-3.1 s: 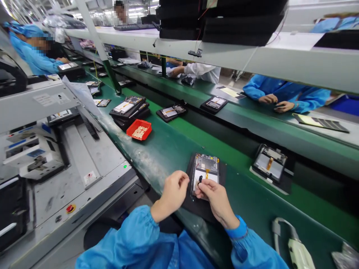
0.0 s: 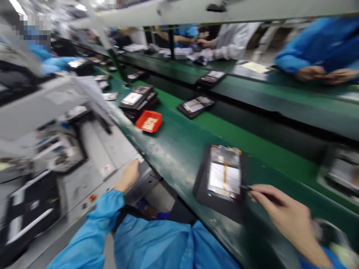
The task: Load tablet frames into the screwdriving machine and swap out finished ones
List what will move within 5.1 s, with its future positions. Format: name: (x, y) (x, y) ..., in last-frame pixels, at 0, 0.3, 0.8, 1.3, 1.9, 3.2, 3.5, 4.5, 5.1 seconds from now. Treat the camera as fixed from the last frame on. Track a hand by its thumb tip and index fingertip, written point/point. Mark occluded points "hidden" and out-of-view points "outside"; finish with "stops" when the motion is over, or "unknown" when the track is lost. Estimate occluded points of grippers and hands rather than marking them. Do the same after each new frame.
open tablet frame with orange ribbon: (225, 173) (225, 173) (225, 173) (225, 173) (225, 173) (225, 173) (230, 175) (121, 186) (65, 233)
open tablet frame with orange ribbon: (76, 113) (76, 113) (76, 113) (76, 113) (76, 113) (76, 113) (76, 113) (76, 113) (88, 152)
left hand: (138, 170)/(143, 168) (141, 169)/(143, 164) (171, 188)/(176, 187) (217, 213)/(229, 204) (217, 214)/(227, 204) (206, 186)/(209, 179) (207, 184)/(207, 175) (109, 197)/(117, 191) (50, 249)/(63, 245)
right hand: (259, 198)/(257, 197) (258, 214)/(251, 211) (239, 209)/(231, 206) (238, 211)/(230, 206) (244, 220)/(232, 205) (252, 199)/(251, 192) (257, 197)/(252, 192) (140, 176)/(142, 173) (87, 164)/(84, 165)

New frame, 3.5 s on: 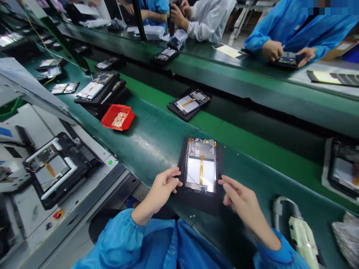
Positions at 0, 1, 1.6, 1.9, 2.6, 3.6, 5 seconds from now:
open tablet frame with orange ribbon: (201, 166) (91, 195) (25, 264) (24, 246) (21, 246) (8, 247) (41, 161)
open tablet frame with orange ribbon: (48, 168) (48, 168) (45, 160) (49, 158) (51, 158) (61, 132) hidden
left hand: (179, 180)/(181, 169) (60, 220)/(76, 206) outside outside/(15, 260) outside/(15, 260) outside/(4, 261) (38, 172)/(41, 171)
right hand: (224, 185)/(222, 178) (99, 187)/(105, 181) (36, 179)/(33, 181) (39, 178)/(38, 179) (34, 171)/(38, 173) (43, 125)/(45, 117) unknown

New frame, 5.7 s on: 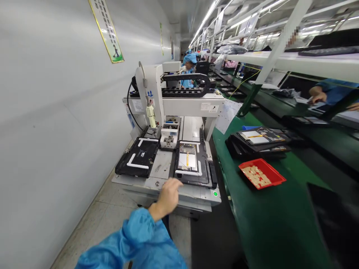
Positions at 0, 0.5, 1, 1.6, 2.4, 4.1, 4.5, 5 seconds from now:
open tablet frame with orange ribbon: (279, 124) (279, 124) (279, 124) (279, 124) (279, 124) hidden hidden outside
left hand: (175, 187)/(184, 184) (207, 217)/(214, 204) (212, 213)/(218, 206) outside outside outside outside outside

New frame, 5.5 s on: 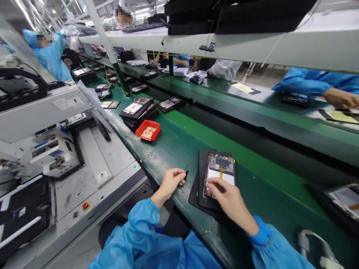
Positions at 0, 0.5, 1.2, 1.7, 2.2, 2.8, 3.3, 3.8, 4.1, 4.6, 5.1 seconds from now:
left hand: (185, 173)/(186, 174) (196, 186)/(203, 188) (198, 187)/(203, 190) (189, 175)/(193, 178) (151, 132)/(150, 133) (163, 163)/(166, 164) (208, 205)/(218, 201) (210, 211)/(217, 203) (211, 214)/(217, 204) (207, 209)/(219, 203) (206, 203)/(219, 201)
right hand: (209, 184)/(207, 182) (202, 185)/(202, 186) (203, 189)/(201, 190) (204, 184)/(202, 184) (241, 199)/(241, 201) (228, 209)/(222, 205) (230, 210)/(222, 205) (234, 217)/(223, 206) (233, 216)/(223, 202) (249, 214)/(241, 204) (238, 212)/(229, 201)

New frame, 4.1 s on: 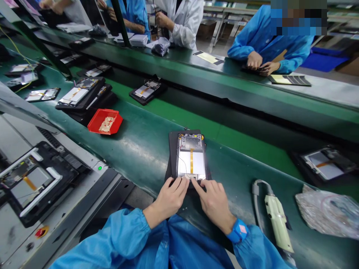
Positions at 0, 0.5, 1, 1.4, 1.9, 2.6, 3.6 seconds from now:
open tablet frame with orange ribbon: (26, 181) (26, 181) (26, 181) (26, 181) (26, 181) (26, 181) (28, 173)
open tablet frame with orange ribbon: (191, 157) (191, 157) (191, 157) (191, 157) (191, 157) (190, 158) outside
left hand: (184, 193)/(189, 182) (179, 191)/(189, 181) (177, 186)/(190, 179) (177, 184)/(189, 179) (170, 167)/(172, 162) (182, 163)/(185, 161) outside
right hand: (202, 189)/(193, 179) (215, 183)/(209, 176) (206, 184)/(198, 177) (206, 190)/(195, 182) (209, 164)/(207, 161) (216, 159)/(214, 156) (0, 197)/(7, 193)

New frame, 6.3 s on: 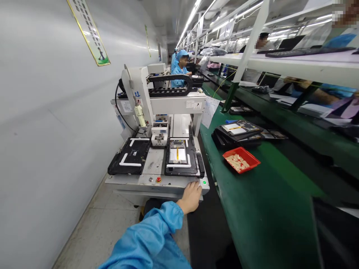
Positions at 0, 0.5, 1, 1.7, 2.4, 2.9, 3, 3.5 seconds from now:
open tablet frame on black foam pad: (275, 134) (275, 134) (275, 134) (275, 134) (275, 134) outside outside outside
left hand: (198, 199)/(202, 188) (205, 199)/(208, 191) (248, 241)/(257, 235) outside outside (295, 263)/outside (295, 263)/(306, 267) outside/(338, 255)

